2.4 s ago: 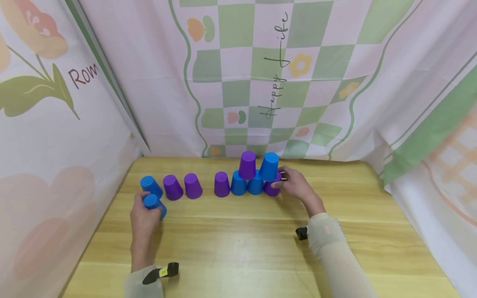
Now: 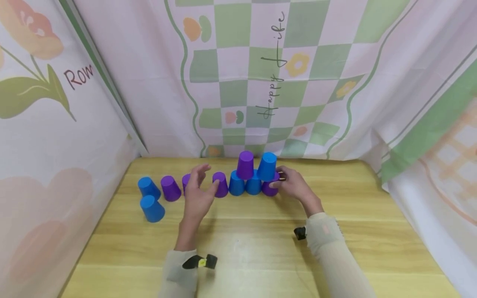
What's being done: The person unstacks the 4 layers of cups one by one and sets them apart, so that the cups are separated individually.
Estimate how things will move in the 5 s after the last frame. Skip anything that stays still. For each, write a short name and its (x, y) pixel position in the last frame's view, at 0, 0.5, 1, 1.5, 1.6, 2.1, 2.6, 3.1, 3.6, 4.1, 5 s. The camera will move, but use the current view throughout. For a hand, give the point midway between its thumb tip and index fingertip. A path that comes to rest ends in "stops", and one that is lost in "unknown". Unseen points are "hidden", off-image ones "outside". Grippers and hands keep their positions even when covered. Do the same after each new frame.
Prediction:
purple plastic cup: (245, 165) (245, 165) (245, 163) (246, 163) (246, 163) (245, 162) (243, 162) (239, 166) (221, 176) (213, 178) (198, 186)
left hand: (224, 173) (248, 162) (254, 159) (256, 159) (256, 159) (257, 159) (256, 159) (252, 163) (234, 173) (226, 175) (212, 182)

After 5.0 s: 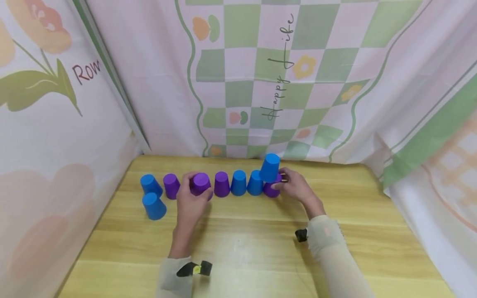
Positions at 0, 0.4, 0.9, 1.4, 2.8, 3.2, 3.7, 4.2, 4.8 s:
purple plastic cup: (200, 185) (191, 189) (177, 193) (178, 195) (178, 195) (178, 195) (178, 195) (181, 199) (181, 199)
left hand: (214, 182) (202, 185) (187, 191) (187, 192) (187, 191) (187, 190) (187, 188) (191, 180) (211, 174)

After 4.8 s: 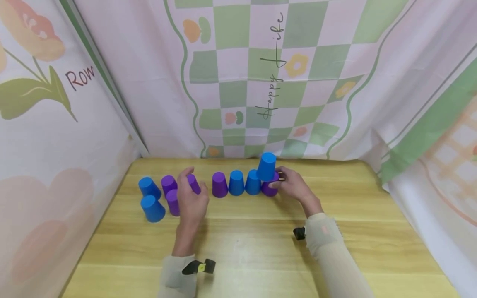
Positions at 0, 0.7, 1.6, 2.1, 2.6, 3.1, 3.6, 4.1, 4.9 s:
blue plastic cup: (267, 166) (267, 166) (267, 166) (268, 164) (268, 163) (268, 162) (261, 161) (260, 161) (241, 172)
left hand: (208, 175) (244, 170) (270, 160) (280, 157) (281, 157) (280, 157) (274, 157) (274, 157) (255, 166)

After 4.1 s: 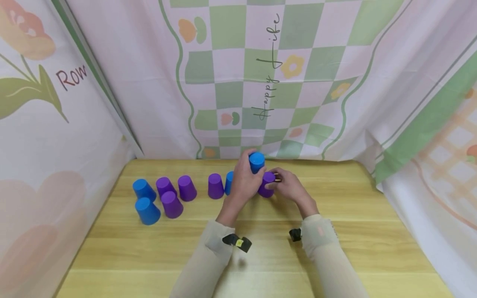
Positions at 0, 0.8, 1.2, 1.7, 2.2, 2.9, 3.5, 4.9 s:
blue plastic cup: (256, 162) (237, 173) (230, 176) (213, 178) (199, 181) (195, 188) (193, 198) (192, 199)
left hand: (270, 158) (252, 167) (243, 171) (228, 172) (212, 176) (206, 184) (206, 194) (203, 194)

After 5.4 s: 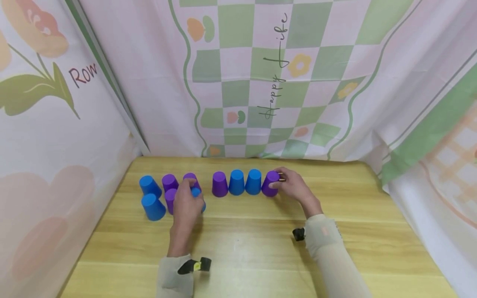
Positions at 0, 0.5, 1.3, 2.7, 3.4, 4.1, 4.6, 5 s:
left hand: (208, 187) (215, 180) (232, 167) (230, 177) stops

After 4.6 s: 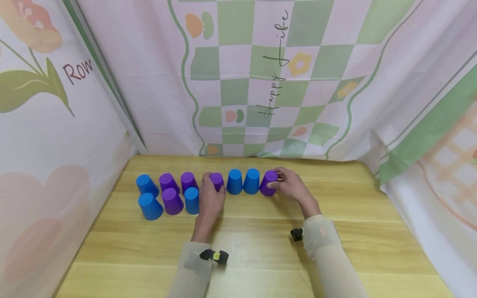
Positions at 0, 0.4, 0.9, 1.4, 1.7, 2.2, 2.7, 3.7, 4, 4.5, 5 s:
purple plastic cup: (217, 182) (217, 183) (217, 183) (220, 185) (222, 191) (221, 198) (210, 205) (174, 218) (166, 219) (151, 225) (149, 226)
left hand: (227, 178) (227, 180) (228, 179) (232, 183) (234, 187) (234, 195) (223, 200) (184, 211) (177, 214) (163, 221) (159, 222)

